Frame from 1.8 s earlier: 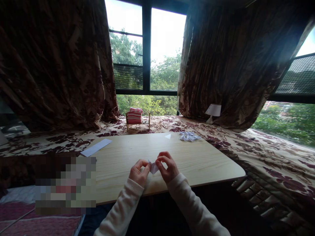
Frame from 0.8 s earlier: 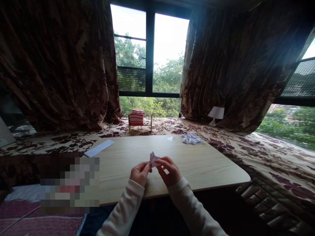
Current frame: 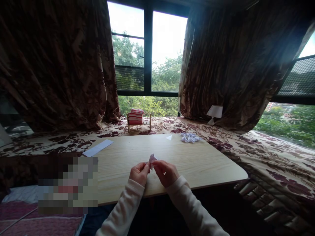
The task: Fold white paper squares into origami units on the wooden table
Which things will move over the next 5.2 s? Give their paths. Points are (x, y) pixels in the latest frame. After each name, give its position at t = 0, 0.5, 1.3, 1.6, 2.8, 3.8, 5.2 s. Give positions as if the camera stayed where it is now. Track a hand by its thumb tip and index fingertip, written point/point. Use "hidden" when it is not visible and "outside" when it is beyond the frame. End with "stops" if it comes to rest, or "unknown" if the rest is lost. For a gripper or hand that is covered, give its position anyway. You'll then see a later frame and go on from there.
left hand: (151, 163)/(151, 171) (152, 164)/(151, 171) (150, 162)/(150, 169) (151, 163)/(151, 170) (155, 166)/(154, 176) (159, 169)/(159, 174) (152, 164)/(153, 163)
right hand: (156, 167)/(152, 165) (157, 166)/(155, 167) (160, 166)/(156, 163) (159, 168)/(154, 166) (160, 164)/(159, 165) (160, 164)/(159, 165) (158, 162)/(159, 169)

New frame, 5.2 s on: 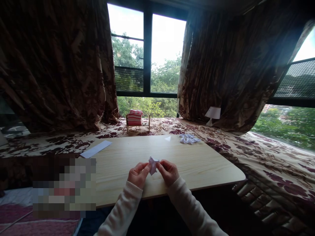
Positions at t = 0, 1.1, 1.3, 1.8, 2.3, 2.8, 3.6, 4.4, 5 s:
folded white origami unit: (153, 166) (153, 169) (153, 169) (152, 169) (152, 169) (156, 163) (156, 159) (151, 162) (152, 163)
left hand: (151, 165)/(152, 164) (152, 167)/(153, 166) (151, 166)/(151, 165) (151, 166)/(151, 166) (154, 168)/(154, 168) (154, 167)/(153, 166) (156, 155)/(157, 156) (153, 158)/(153, 160) (156, 160)/(155, 163)
right hand: (157, 164)/(158, 170) (157, 165)/(157, 168) (157, 164)/(157, 167) (158, 164)/(156, 162) (156, 166)/(155, 166) (160, 160)/(160, 162) (159, 161)/(158, 166) (158, 166)/(156, 162) (156, 168)/(154, 171)

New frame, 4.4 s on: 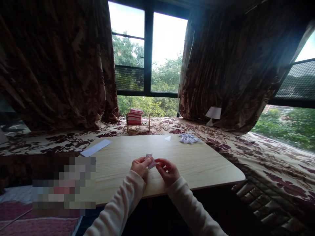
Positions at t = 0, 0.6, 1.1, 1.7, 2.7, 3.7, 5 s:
left hand: (154, 157)/(153, 159) (156, 159)/(155, 162) (158, 160)/(156, 165) (156, 159)/(156, 162) (158, 161)/(157, 164) (154, 158)/(154, 160) (152, 156)/(152, 156)
right hand: (158, 165)/(156, 162) (156, 167)/(154, 170) (156, 169)/(154, 173) (160, 169)/(157, 166) (158, 169)/(155, 171) (156, 165)/(157, 173) (161, 161)/(157, 168)

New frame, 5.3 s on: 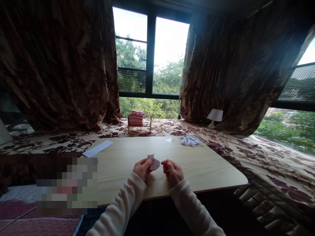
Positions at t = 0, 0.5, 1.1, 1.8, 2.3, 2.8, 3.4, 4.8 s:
folded white origami unit: (154, 163) (157, 164) (159, 164) (158, 168) (159, 170) (158, 170) (154, 164) hidden
left hand: (155, 159)/(154, 159) (157, 162)/(158, 161) (153, 157)/(157, 161) (155, 160)/(155, 161) (162, 165)/(161, 165) (163, 166)/(161, 170) (155, 160)/(155, 160) (154, 159)/(154, 158)
right hand: (166, 159)/(161, 165) (166, 161)/(163, 159) (164, 163)/(163, 167) (164, 163)/(162, 161) (163, 163)/(161, 165) (162, 165)/(161, 169) (159, 166)/(159, 169) unknown

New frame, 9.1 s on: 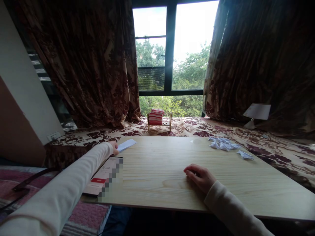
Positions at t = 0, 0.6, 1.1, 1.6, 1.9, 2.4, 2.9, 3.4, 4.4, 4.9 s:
white rectangular paper sheet: (125, 145) (124, 145) (124, 145) (124, 145) (124, 146) (124, 145) (125, 145) (125, 145) (119, 141) (181, 150)
left hand: (118, 150)/(117, 148) (118, 150)/(117, 148) (118, 149)/(117, 147) (119, 148)/(117, 146) (119, 146)/(118, 144) (121, 148)/(120, 147) (119, 153)/(121, 149) (118, 153)/(121, 150) (118, 135)/(116, 135) (164, 151)/(165, 152)
right hand: (186, 171)/(185, 174) (186, 171)/(185, 174) (187, 171)/(185, 173) (186, 170)/(185, 173) (186, 171)/(184, 173) (186, 171)/(184, 174) (186, 171)/(185, 174) (186, 170)/(185, 173) (187, 171)/(186, 173) (187, 156)/(184, 157)

